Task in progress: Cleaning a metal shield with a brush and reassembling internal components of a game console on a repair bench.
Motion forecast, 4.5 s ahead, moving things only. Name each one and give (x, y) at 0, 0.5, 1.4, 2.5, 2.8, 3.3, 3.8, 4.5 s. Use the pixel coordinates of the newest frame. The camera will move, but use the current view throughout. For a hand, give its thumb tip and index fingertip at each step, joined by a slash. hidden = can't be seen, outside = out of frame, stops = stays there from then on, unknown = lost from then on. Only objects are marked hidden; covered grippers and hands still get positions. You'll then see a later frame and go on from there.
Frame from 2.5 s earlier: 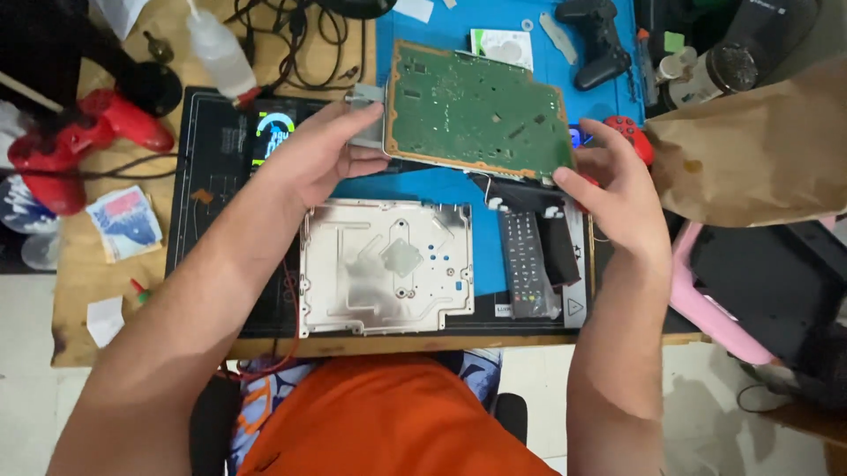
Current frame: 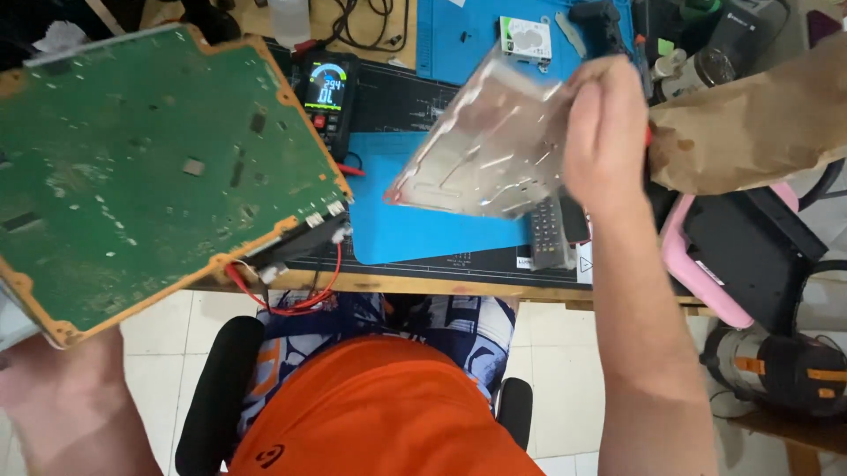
green console motherboard: hidden (334, 215) (365, 212) (493, 253) stops
silver metal shield plate: (490, 143) (588, 150) (479, 192) (447, 147) (431, 173) (405, 186) (424, 175) (453, 233)
blue-handled paintbrush: hidden hidden hidden (641, 204) (641, 204) (633, 188) (702, 256) (605, 241)
right hand: (595, 86)/(574, 97) (673, 53)/(646, 53) (503, 107)/(487, 121) (536, 166)/(515, 168) (555, 200)/(531, 188) (617, 201)/(639, 199) (672, 263)/(680, 256) (606, 232)/(600, 224)

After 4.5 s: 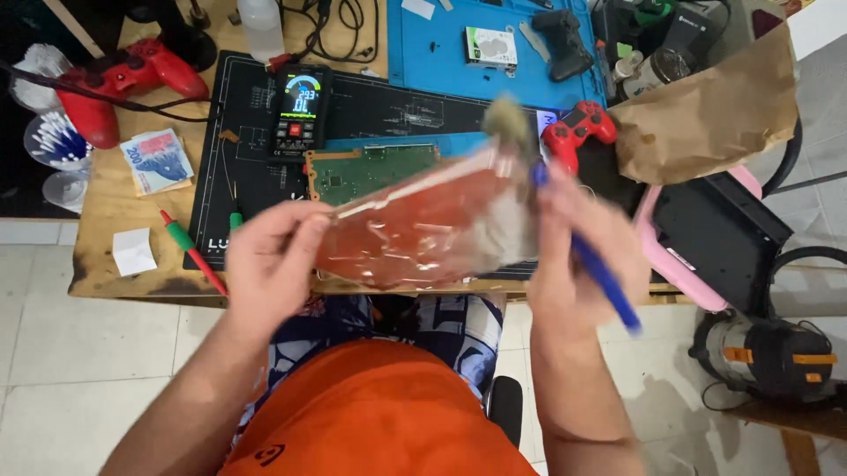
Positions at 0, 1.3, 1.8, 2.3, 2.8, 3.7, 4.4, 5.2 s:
silver metal shield plate: (423, 222) (407, 198) (404, 167) (396, 138) (418, 122) (384, 217) (395, 212) (395, 181)
blue-handled paintbrush: (556, 212) (465, 270) (535, 242) (511, 269) (415, 301) (518, 251) (515, 244) (525, 218)
left hand: (323, 227)/(340, 221) (306, 219)/(320, 214) (287, 201)/(307, 201) (268, 179)/(286, 176) (279, 168)/(298, 166) (333, 159)/(339, 164) (354, 143)/(359, 153) (342, 120)/(345, 124)
right hand: (559, 206)/(554, 200) (468, 284)/(463, 276) (503, 270)/(508, 252) (493, 282)/(491, 268) (426, 328)/(407, 314) (492, 245)/(486, 245) (484, 241)/(489, 256) (499, 213)/(498, 219)

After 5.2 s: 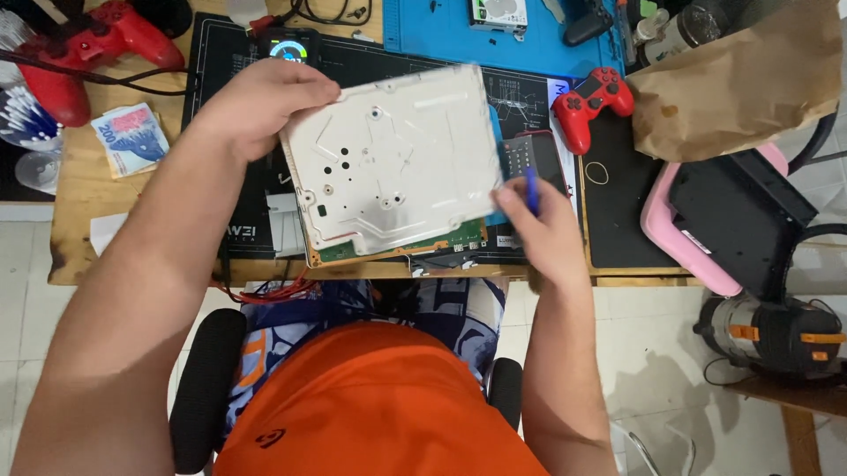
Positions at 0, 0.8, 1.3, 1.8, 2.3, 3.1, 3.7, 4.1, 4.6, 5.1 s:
silver metal shield plate: (393, 159) (501, 101) (435, 187) (396, 184) (392, 190) stops
blue-handled paintbrush: (533, 201) (532, 265) (556, 228) (502, 181) (493, 193) (484, 203) (484, 211) (489, 182) (434, 183) (499, 185)
left hand: (334, 91)/(338, 96) (470, 230)/(463, 218) (309, 197)/(324, 183) (308, 203)/(311, 189) (306, 214)/(305, 199) (304, 219)/(300, 195) (311, 222)/(295, 189) (365, 194)/(372, 159) (382, 200)/(383, 152) (402, 206)/(402, 153)
right hand: (505, 195)/(504, 200) (546, 224)/(541, 238) (530, 218)/(545, 225) (479, 180)/(491, 176) (467, 187)/(484, 174) (450, 201)/(480, 174) (449, 216)/(484, 175) (457, 178)/(474, 142) (400, 183)/(412, 136) (471, 180)/(472, 151)

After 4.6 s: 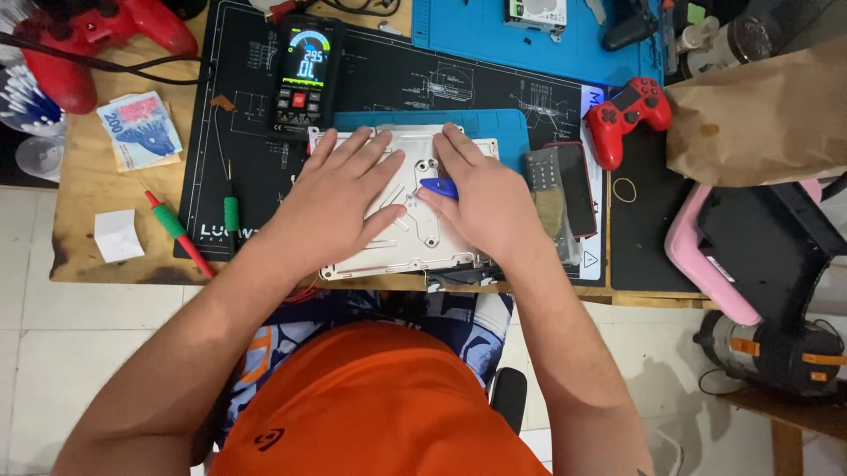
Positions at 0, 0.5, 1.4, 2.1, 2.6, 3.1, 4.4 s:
blue-handled paintbrush: (457, 193) (527, 204) (527, 130) (529, 130) (528, 130) (528, 130) (500, 165)
left hand: (401, 209)/(404, 157) (422, 218)/(424, 160) (429, 226)/(427, 165) (430, 227)/(428, 166) (430, 227)/(430, 164) (423, 225)/(424, 169) (314, 161)/(306, 143)
right hand: (421, 193)/(436, 141) (498, 196)/(500, 164) (497, 144)/(492, 139) (500, 145)/(494, 146) (497, 148)/(489, 148) (498, 147)/(489, 147) (471, 174)/(462, 148)

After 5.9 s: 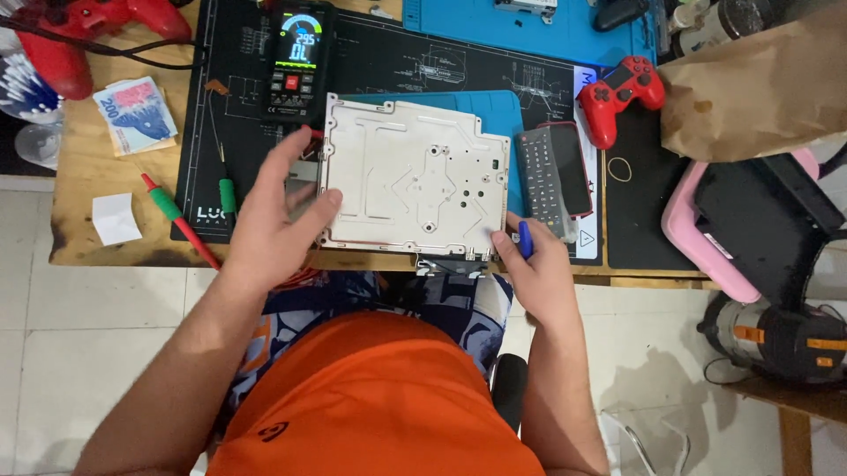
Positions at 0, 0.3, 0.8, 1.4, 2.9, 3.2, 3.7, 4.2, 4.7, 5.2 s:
blue-handled paintbrush: (525, 242) (536, 246) (527, 230) (466, 187) (500, 66) (480, 77) stops
left hand: (337, 194)/(305, 133) (344, 187)/(321, 131) (384, 206)/(375, 163) (425, 205)/(424, 150) (377, 224)/(340, 226) (266, 123)/(395, 114) (262, 202)/(320, 262) (351, 273)/(330, 288) (351, 272)/(342, 251) (401, 261)/(395, 203)
right hand: (499, 232)/(502, 216) (505, 236)/(513, 219) (489, 218)/(503, 187) (432, 196)/(457, 140) (448, 73)/(467, 54) (419, 92)/(411, 43) (561, 137)/(533, 181) (451, 207)/(467, 234) (444, 215)/(459, 242) (474, 232)/(483, 213)

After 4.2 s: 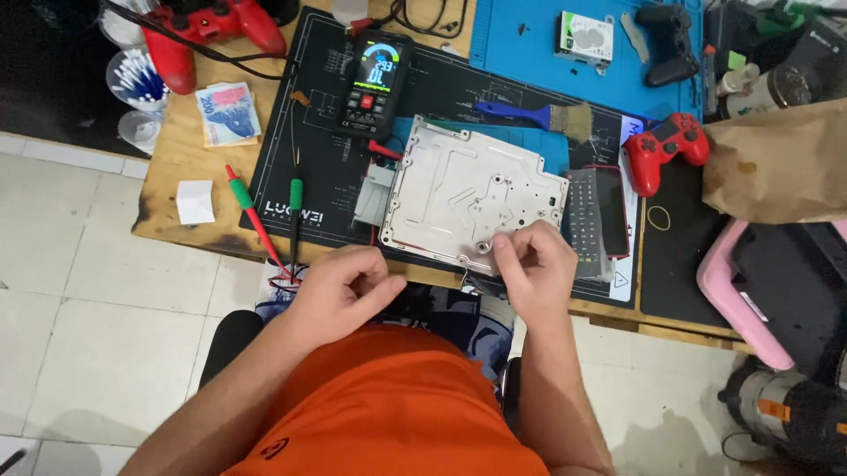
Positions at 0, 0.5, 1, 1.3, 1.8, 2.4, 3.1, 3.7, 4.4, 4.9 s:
left hand: (401, 279)/(379, 291) (401, 278)/(394, 258) (448, 275)/(450, 220) (474, 268)/(475, 213) (491, 253)/(484, 194) (501, 233)/(496, 166) (504, 227)/(495, 165) (503, 222)/(498, 163) (462, 233)/(472, 201) (475, 231)/(478, 196)
right hand: (500, 231)/(512, 259) (492, 238)/(502, 266) (519, 258)/(530, 241) (493, 250)/(512, 219) (465, 255)/(498, 204) (462, 258)/(501, 199) (463, 256)/(499, 200) (509, 253)/(522, 213) (495, 275)/(512, 241) (500, 243)/(517, 248)

